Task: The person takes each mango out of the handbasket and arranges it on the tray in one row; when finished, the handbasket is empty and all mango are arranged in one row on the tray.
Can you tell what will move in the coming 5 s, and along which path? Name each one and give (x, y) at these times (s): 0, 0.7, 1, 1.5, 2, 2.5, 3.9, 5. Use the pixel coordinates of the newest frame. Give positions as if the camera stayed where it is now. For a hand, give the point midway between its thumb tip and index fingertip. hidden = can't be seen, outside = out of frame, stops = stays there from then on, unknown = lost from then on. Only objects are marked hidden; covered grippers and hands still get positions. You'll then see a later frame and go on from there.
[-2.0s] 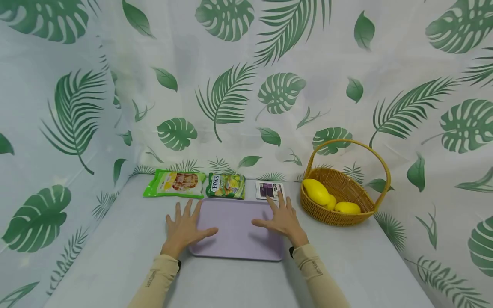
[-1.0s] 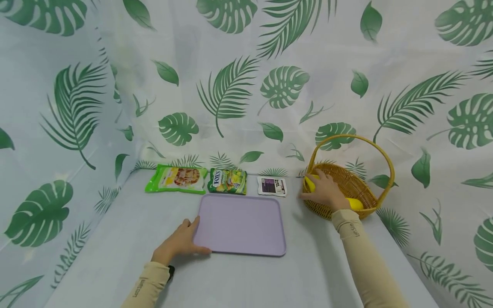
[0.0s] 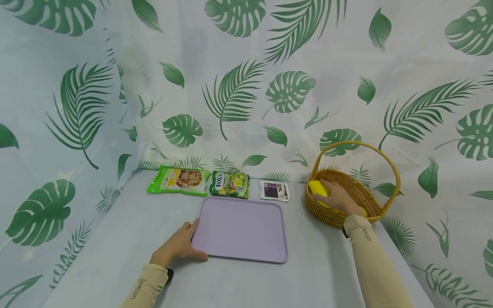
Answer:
yellow mango: (318, 192) (316, 188) (308, 189) (294, 189) (274, 194) (258, 199) (217, 204) (210, 207)
right hand: (325, 188) (321, 185) (312, 186) (298, 185) (280, 189) (262, 195) (223, 198) (231, 195)

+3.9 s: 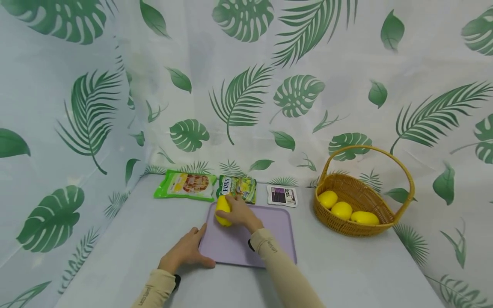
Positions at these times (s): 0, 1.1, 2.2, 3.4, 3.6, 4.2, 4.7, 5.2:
right hand: (230, 203) (238, 200) (320, 191) (358, 204) (354, 204) (348, 203) stops

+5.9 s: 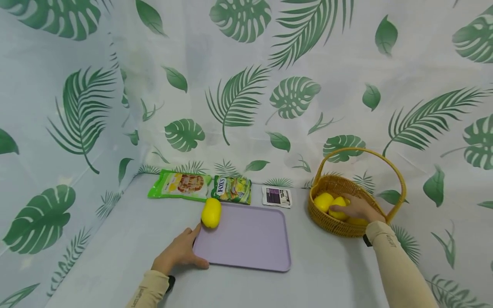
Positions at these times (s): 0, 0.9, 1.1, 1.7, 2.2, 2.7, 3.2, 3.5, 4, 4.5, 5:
yellow mango: (338, 207) (335, 201) (328, 200) (302, 196) (274, 198) (251, 206) (237, 214) (232, 214) stops
right hand: (345, 201) (339, 194) (332, 193) (307, 189) (280, 192) (255, 201) (240, 208) (234, 209) (232, 206) (251, 198) (283, 188)

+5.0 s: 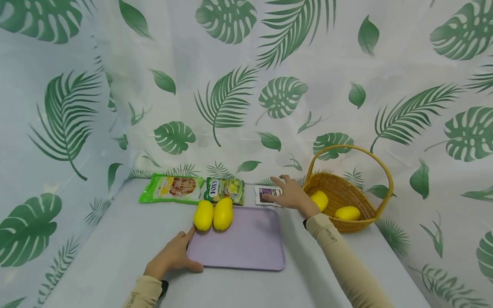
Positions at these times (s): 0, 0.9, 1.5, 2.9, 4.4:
right hand: (275, 187) (312, 191) (324, 198) (321, 201) (318, 195)

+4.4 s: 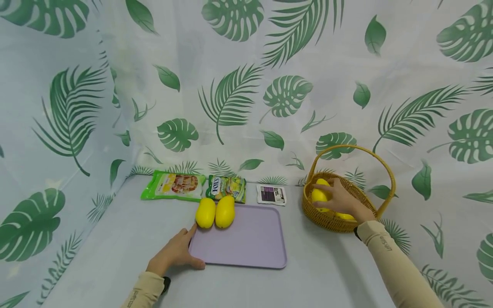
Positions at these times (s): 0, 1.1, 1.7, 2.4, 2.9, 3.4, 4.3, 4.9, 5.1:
yellow mango: (320, 195) (271, 200) (256, 209) (245, 214) stops
right hand: (321, 195) (272, 200) (257, 209) (244, 214) (244, 212) (257, 206) (304, 192) (330, 194) (336, 195)

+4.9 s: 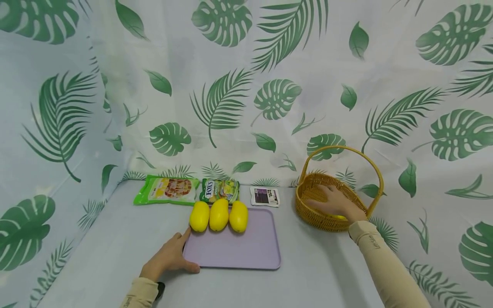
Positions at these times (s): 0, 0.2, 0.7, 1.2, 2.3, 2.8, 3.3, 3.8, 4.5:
yellow mango: (340, 216) (340, 216) (340, 216) (335, 213) (336, 209) (335, 210) (339, 208) (335, 205) (320, 204)
right hand: (321, 193) (327, 194) (337, 198) (341, 202) (337, 208) (339, 210) (342, 207) (338, 202) (323, 200)

